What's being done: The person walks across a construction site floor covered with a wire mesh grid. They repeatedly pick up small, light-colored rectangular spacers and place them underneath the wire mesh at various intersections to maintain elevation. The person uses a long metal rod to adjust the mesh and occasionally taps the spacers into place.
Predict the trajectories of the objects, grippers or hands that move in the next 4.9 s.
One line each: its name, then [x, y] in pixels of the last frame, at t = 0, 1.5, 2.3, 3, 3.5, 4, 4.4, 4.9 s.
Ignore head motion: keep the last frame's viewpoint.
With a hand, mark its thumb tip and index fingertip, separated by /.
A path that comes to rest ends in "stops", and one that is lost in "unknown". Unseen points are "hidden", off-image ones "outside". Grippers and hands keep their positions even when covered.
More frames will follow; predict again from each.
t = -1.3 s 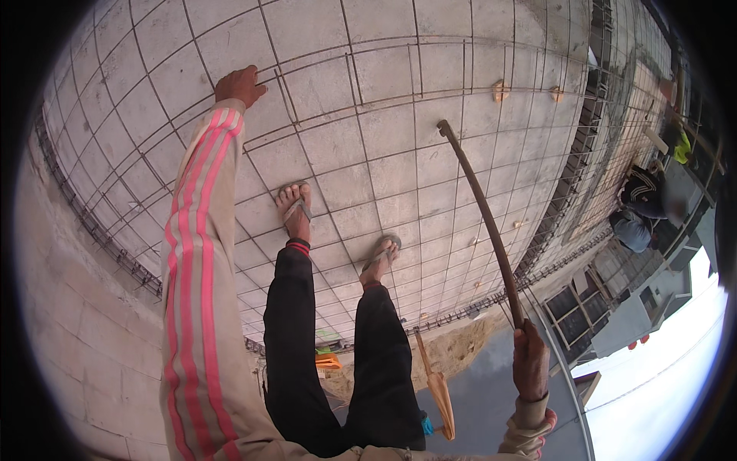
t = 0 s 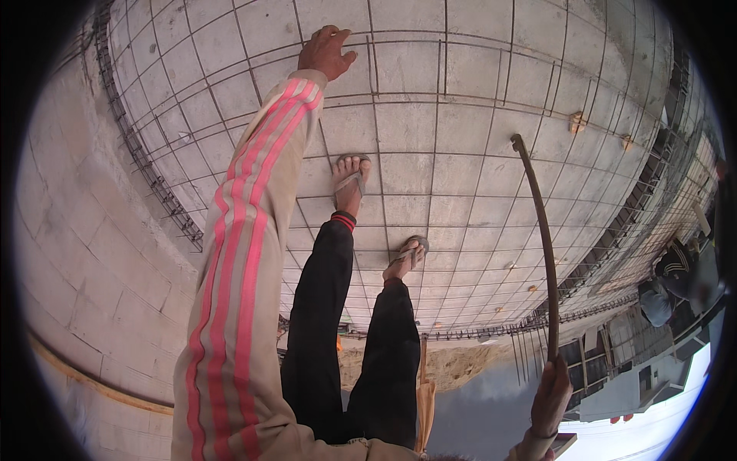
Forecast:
long rusty metal rod: [547, 248] [546, 250] [550, 268] [499, 270] [438, 337] [411, 356] [391, 349] [387, 347]
left hand: [352, 52]/[346, 33] [322, 66]/[321, 71] [318, 266]/[315, 258] [331, 337]/[328, 323] [284, 315]/[281, 300] [279, 307]/[275, 294] [343, 338]/[340, 324] [400, 367]/[396, 350]
right hand: [551, 367]/[556, 358] [553, 363]/[557, 355] [562, 345]/[562, 342] [473, 322]/[465, 323] [407, 387]/[397, 386] [377, 387]/[368, 387] [362, 370]/[356, 372] [363, 364]/[354, 362]

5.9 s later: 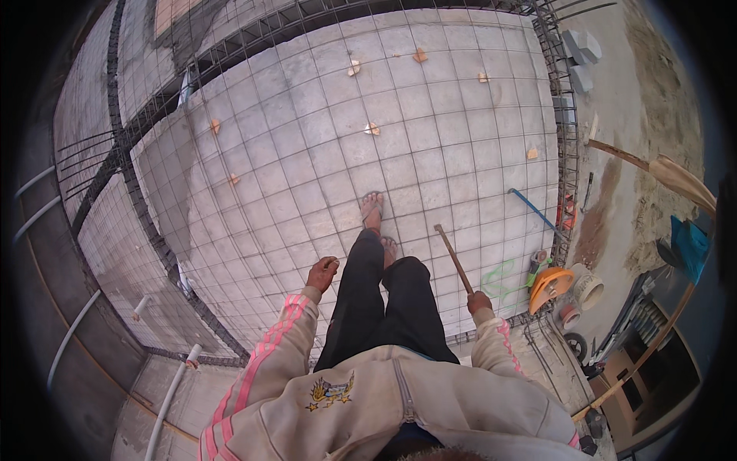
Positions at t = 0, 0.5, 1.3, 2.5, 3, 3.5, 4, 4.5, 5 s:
long rusty metal rod: [455, 260] [478, 212] [528, 148] [521, 134] [526, 143] [482, 111] [482, 111] [482, 111] hidden
left hand: [337, 263]/[336, 259] [341, 252]/[340, 251] [434, 239]/[425, 235] [378, 200]/[372, 199] [383, 173]/[376, 176] [384, 177]/[380, 178] [391, 191]/[382, 188] [396, 201]/[393, 208] [397, 202]/[396, 208]
right hand: [469, 295]/[473, 299] [497, 270]/[501, 278] [535, 202]/[534, 209] [525, 185]/[524, 191] [518, 198]/[524, 202] [432, 79]/[433, 74] [374, 120]/[373, 115] [374, 127]/[370, 121] [377, 126]/[374, 119]

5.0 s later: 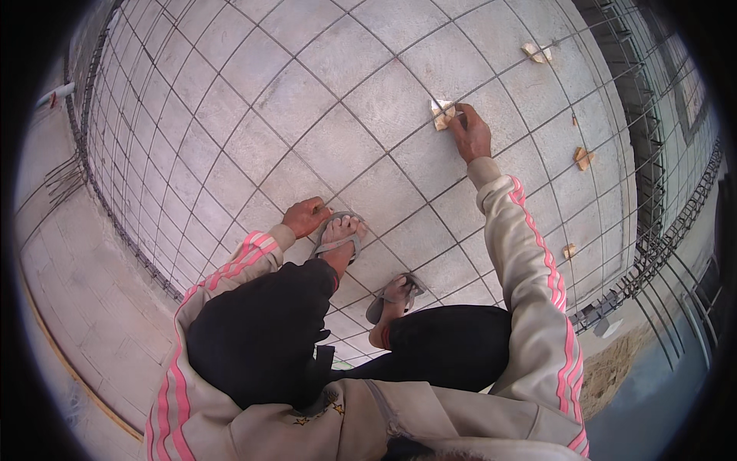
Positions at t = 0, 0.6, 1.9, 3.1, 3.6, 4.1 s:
white and orange spacer piece: [443, 113] [392, 147] stops
white and orange spacer piece: [537, 53] [537, 53] [534, 51] [520, 57] [502, 67] [487, 73]
right hand: [449, 119]/[456, 109] [455, 120]/[464, 109] [525, 47]/[552, 34] [522, 68]/[533, 53] [511, 77]/[515, 70] [496, 64]/[501, 56]

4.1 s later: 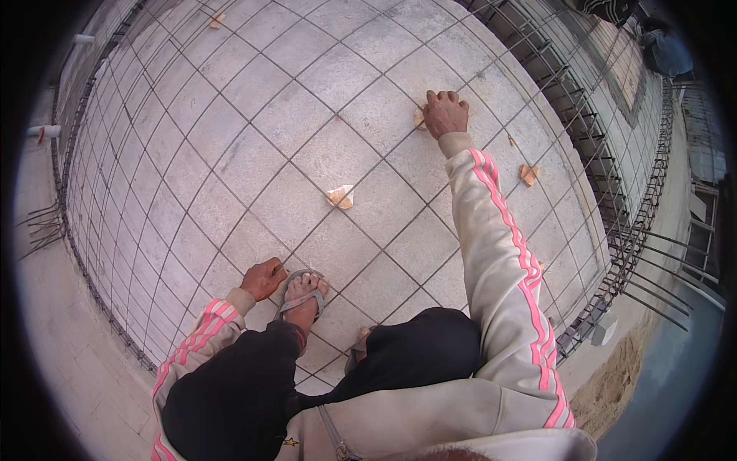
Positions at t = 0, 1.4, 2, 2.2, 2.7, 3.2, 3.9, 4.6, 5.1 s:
white and orange spacer piece: [340, 197] [340, 197] [340, 197] [340, 197] [340, 197] [342, 199] [344, 204] [376, 196] [383, 171]
white and orange spacer piece: [421, 118] [388, 152] [374, 173] [382, 162] [388, 158] stops
left hand: [286, 272]/[279, 270] [287, 272]/[279, 271] [288, 272]/[279, 271] [288, 272]/[279, 272] [289, 272]/[280, 271] [289, 272]/[283, 266] [320, 246]/[314, 225] [336, 231]/[323, 228] [333, 228]/[320, 226]
right hand: [429, 108]/[433, 100] [398, 165]/[398, 153] [368, 185]/[384, 168] [380, 179]/[388, 168] [357, 201]/[362, 181] [357, 205]/[368, 192] [363, 205]/[372, 196] [388, 200]/[388, 195] [390, 177]/[391, 173]

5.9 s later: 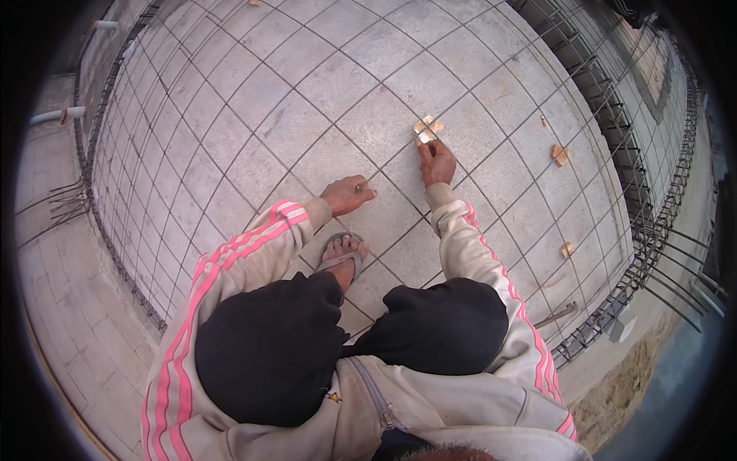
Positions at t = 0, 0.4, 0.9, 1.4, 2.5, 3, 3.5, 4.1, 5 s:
left hand: [374, 195]/[361, 196] [365, 196]/[358, 194] [364, 207]/[355, 199] [268, 226]/[266, 214] [128, 262]/[147, 258] [88, 148]/[126, 151] [92, 245]/[119, 244] [101, 300]/[125, 290] [115, 251]/[139, 244]
right hand: [420, 144]/[426, 148] [438, 160]/[446, 152] [447, 177]/[461, 154] [441, 262]/[455, 248] outside outside [620, 438]/[602, 422] [603, 447]/[596, 421] outside

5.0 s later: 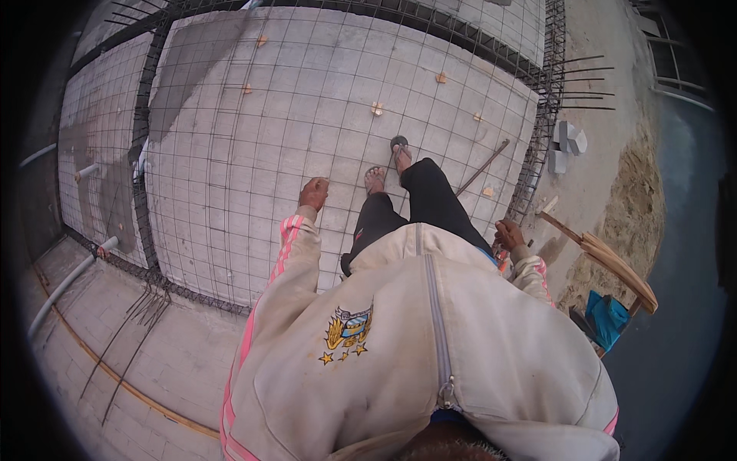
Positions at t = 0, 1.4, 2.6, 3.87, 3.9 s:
left hand: [327, 180]/[326, 182] [361, 229]/[352, 225] [304, 238]/[301, 232] [480, 394]/[488, 391] [485, 404]/[493, 402]
right hand: [497, 223]/[496, 227] [462, 280]/[458, 280] [404, 324]/[401, 324] [407, 344]/[403, 343] [407, 343]/[403, 342]

